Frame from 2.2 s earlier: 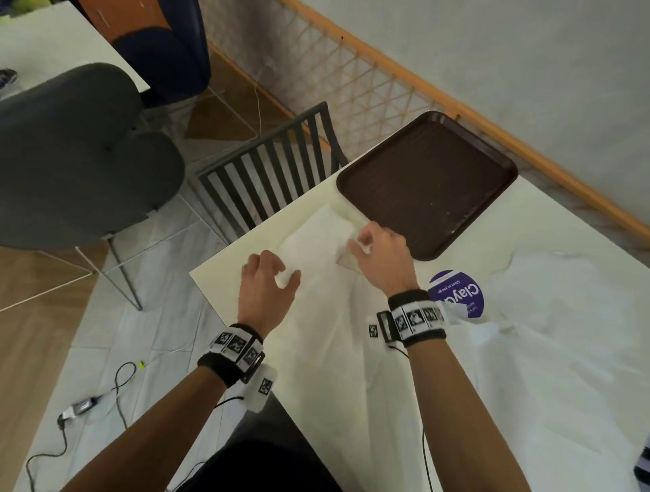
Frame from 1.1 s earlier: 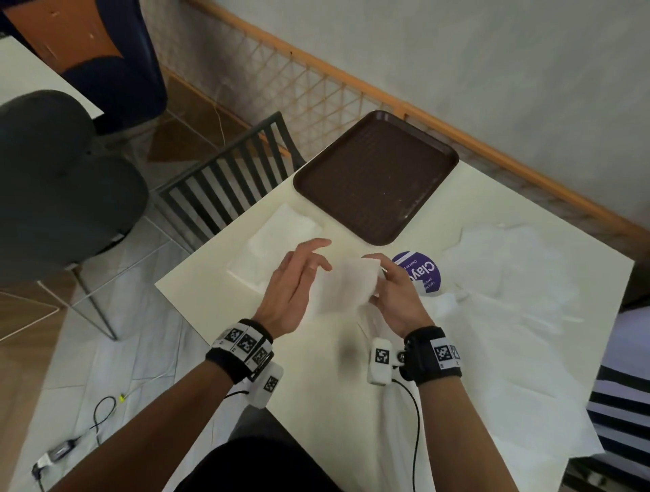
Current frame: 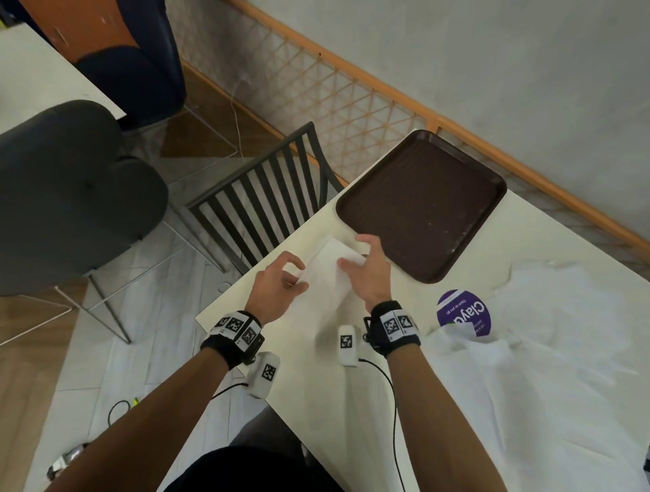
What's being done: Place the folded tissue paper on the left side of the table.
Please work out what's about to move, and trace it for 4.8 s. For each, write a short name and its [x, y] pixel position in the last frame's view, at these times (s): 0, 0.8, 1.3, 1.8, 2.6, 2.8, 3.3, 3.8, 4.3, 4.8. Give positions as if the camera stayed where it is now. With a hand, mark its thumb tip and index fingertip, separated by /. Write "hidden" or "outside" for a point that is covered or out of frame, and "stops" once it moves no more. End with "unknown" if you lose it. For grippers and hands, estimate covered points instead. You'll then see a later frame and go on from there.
white tissue paper: hidden hidden [476, 375] [524, 412] [477, 388] [486, 368] [441, 353] [367, 293] [314, 278] [322, 289]
left hand: [307, 283]/[302, 273] [385, 335]/[387, 334] [458, 366]/[453, 344] [512, 406]/[509, 343] [479, 357]/[472, 355] [467, 321]/[459, 315] [434, 350]/[427, 327] [338, 287]/[329, 291] [300, 292]/[287, 279] [387, 347]/[368, 315]
right hand: [340, 261]/[356, 238] [425, 313]/[431, 312] [493, 376]/[514, 363] [540, 388]/[554, 370] [500, 369]/[492, 330] [534, 352]/[527, 317] [455, 360]/[461, 335] [407, 266]/[413, 264] [338, 247]/[342, 239] [423, 333]/[439, 327]

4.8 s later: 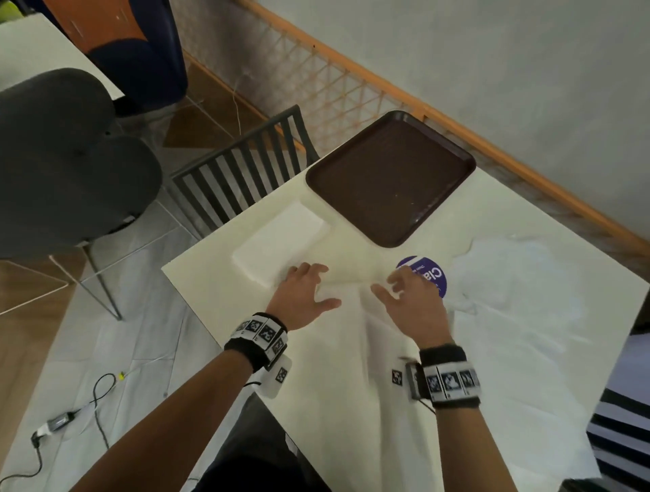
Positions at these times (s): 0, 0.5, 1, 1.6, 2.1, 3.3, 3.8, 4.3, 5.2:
white tissue paper: [350, 309] [378, 326] [383, 307] [295, 241] [276, 235] [283, 238] stops
white tissue paper: hidden hidden hidden hidden hidden [410, 336] [418, 323] [370, 321] [325, 254]
left hand: [339, 299]/[326, 272] [351, 303]/[355, 287] [342, 291]/[339, 286] [255, 251]/[269, 247] [262, 263]/[254, 245] [384, 313]/[389, 317] [419, 300]/[415, 283] [363, 295]/[333, 247] [292, 246]/[288, 250]
right hand: [372, 285]/[390, 283] [414, 329]/[422, 329] [421, 301]/[430, 291] [333, 224]/[342, 197] [307, 222]/[308, 213] [422, 336]/[439, 322] [433, 310]/[442, 295] [412, 320]/[422, 293] [367, 231]/[374, 234]

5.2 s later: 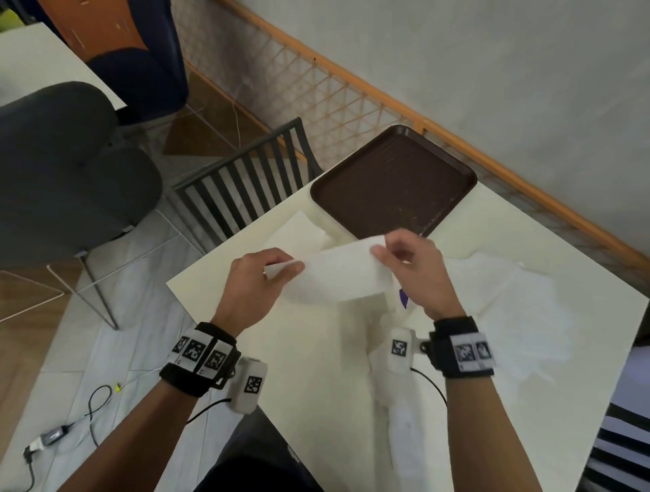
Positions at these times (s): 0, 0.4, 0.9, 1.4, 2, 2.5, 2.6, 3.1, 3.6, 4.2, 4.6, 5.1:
white tissue paper: [333, 272] [280, 253] [287, 253] [287, 253] [287, 253] [287, 253] [287, 253] [287, 253] [287, 253] hidden hidden hidden
white tissue paper: hidden hidden hidden [417, 351] [439, 368] [407, 319] [402, 319] [397, 323] [322, 283] [284, 254] [288, 259] [288, 259]
left hand: [300, 264]/[296, 268] [255, 257]/[246, 249] [284, 276]/[278, 269] [407, 362]/[391, 333] [435, 347]/[431, 338] [384, 318]/[378, 307] [377, 309]/[373, 308] [334, 300]/[351, 305] [295, 277]/[289, 286] [262, 276]/[260, 266] [360, 332]/[358, 330] [429, 340]/[419, 342]
right hand: [375, 249]/[381, 251] [308, 219]/[308, 210] [327, 238]/[335, 234] [429, 340]/[440, 325] [433, 363]/[440, 333] [434, 325]/[429, 315] [437, 322]/[430, 313] [439, 322]/[439, 304] [351, 276]/[356, 255] [312, 237]/[312, 225] [403, 308]/[404, 305] [448, 386]/[454, 366]

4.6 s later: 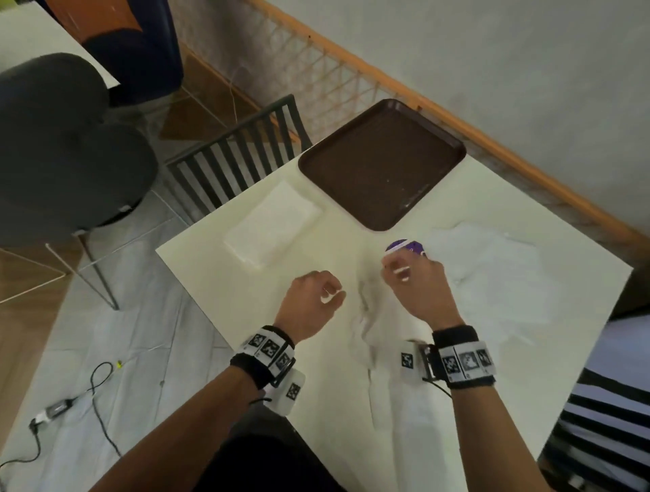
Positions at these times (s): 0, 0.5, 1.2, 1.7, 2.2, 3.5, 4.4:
white tissue paper: hidden [418, 319] [411, 311] [374, 292] [359, 283] [274, 217] [274, 217]
left hand: [342, 294]/[340, 292] [409, 302]/[400, 305] [381, 267]/[375, 253] [346, 277]/[347, 263] [328, 297]/[319, 288] [276, 252]/[275, 246] [415, 325]/[405, 321]
right hand: [384, 270]/[385, 267] [429, 347]/[435, 329] [467, 301]/[465, 282] [400, 305]/[411, 292] [403, 305]/[409, 296] [311, 212]/[309, 202] [416, 312]/[427, 283]

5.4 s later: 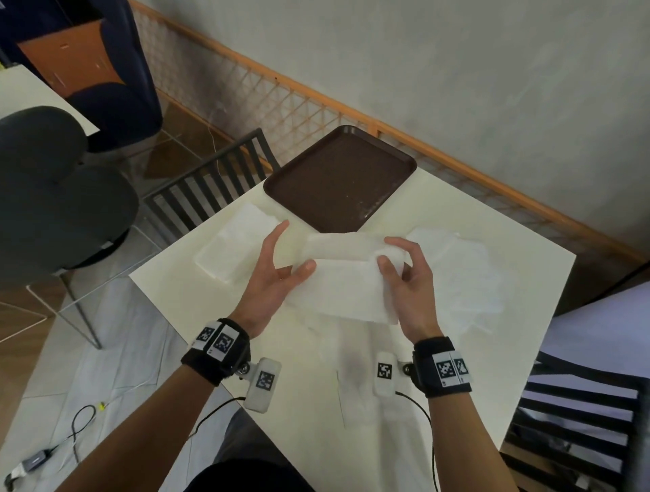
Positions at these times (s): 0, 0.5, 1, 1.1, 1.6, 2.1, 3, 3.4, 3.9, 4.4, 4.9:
white tissue paper: [343, 276] [317, 273] [242, 232] [237, 229] [236, 239] [236, 239] [236, 239] [236, 239] [236, 239] [236, 239] hidden
white tissue paper: hidden hidden hidden hidden hidden [339, 303] [338, 280] [330, 253] [302, 255] [258, 251] [217, 222]
left hand: [310, 258]/[291, 224] [291, 264]/[286, 256] [208, 231]/[201, 231] [206, 237]/[198, 233] [212, 251]/[208, 242] [331, 296]/[314, 293] [317, 247]/[330, 246] [318, 250]/[301, 215] [264, 240]/[273, 239] [246, 263]/[239, 255] [201, 239]/[191, 233]
right hand: [384, 258]/[388, 243] [335, 282]/[342, 257] [269, 211]/[277, 195] [261, 206]/[268, 191] [259, 213]/[266, 200] [335, 279]/[352, 264] [359, 238]/[359, 239] [352, 285]/[362, 245] [356, 256]/[349, 254] [307, 257]/[311, 245] [257, 203]/[260, 197]

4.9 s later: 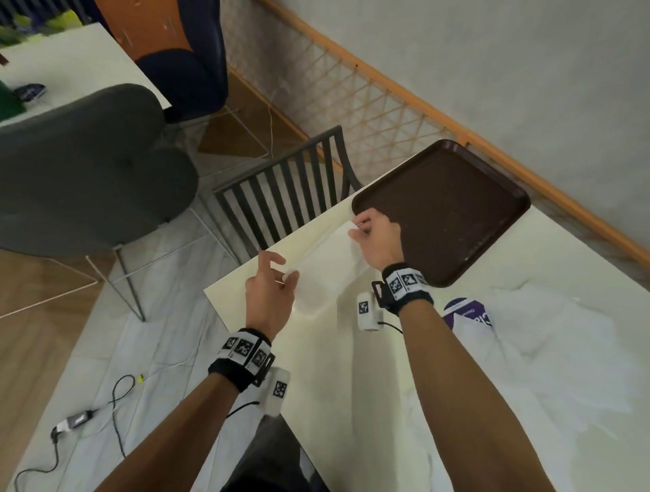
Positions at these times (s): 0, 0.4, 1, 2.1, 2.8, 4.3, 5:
white tissue paper: [325, 267] [338, 276] [338, 276] [338, 276] [338, 276] hidden hidden
white tissue paper: hidden hidden [454, 385] [418, 347] [390, 333] [324, 267] [324, 267]
left hand: [293, 271]/[283, 264] [299, 288]/[290, 275] [448, 400]/[427, 376] [430, 321]/[442, 312] [347, 314]/[354, 280] [306, 297]/[306, 288] [454, 394]/[443, 374]
right hand: [352, 231]/[355, 224] [351, 233]/[358, 227] [462, 406]/[489, 388] [489, 341]/[477, 320] [431, 347]/[437, 345] [364, 258]/[363, 251] [453, 408]/[469, 386]

